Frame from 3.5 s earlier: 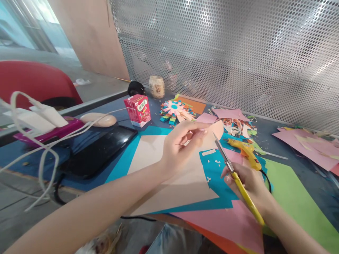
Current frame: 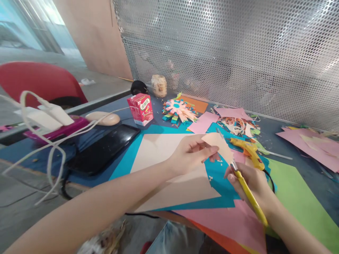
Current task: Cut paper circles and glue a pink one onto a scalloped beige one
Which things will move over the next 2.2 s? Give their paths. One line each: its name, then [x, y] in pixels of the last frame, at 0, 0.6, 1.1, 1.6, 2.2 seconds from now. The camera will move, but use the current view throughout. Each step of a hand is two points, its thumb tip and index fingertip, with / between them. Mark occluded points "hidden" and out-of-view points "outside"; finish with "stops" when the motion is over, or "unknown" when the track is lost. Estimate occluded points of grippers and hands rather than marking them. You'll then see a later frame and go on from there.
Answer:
small scalloped beige paper piece: [220, 146] [214, 152] [214, 153] [215, 155] [219, 154]
left hand: [224, 149]/[216, 154] [206, 143]/[195, 156] [206, 144]/[196, 158] [208, 146]/[199, 160] [212, 147]/[203, 162]
right hand: [226, 172]/[229, 181] [223, 176]/[227, 187] [224, 177]/[229, 190] [224, 183]/[230, 191] [224, 177]/[229, 190]

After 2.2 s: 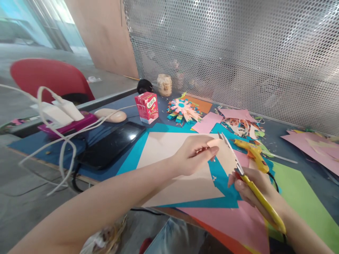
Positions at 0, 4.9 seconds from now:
small scalloped beige paper piece: [225, 155] [232, 152]
left hand: [219, 147]/[209, 162] [239, 152]/[228, 126]
right hand: [230, 177]/[233, 190] [231, 172]/[234, 180]

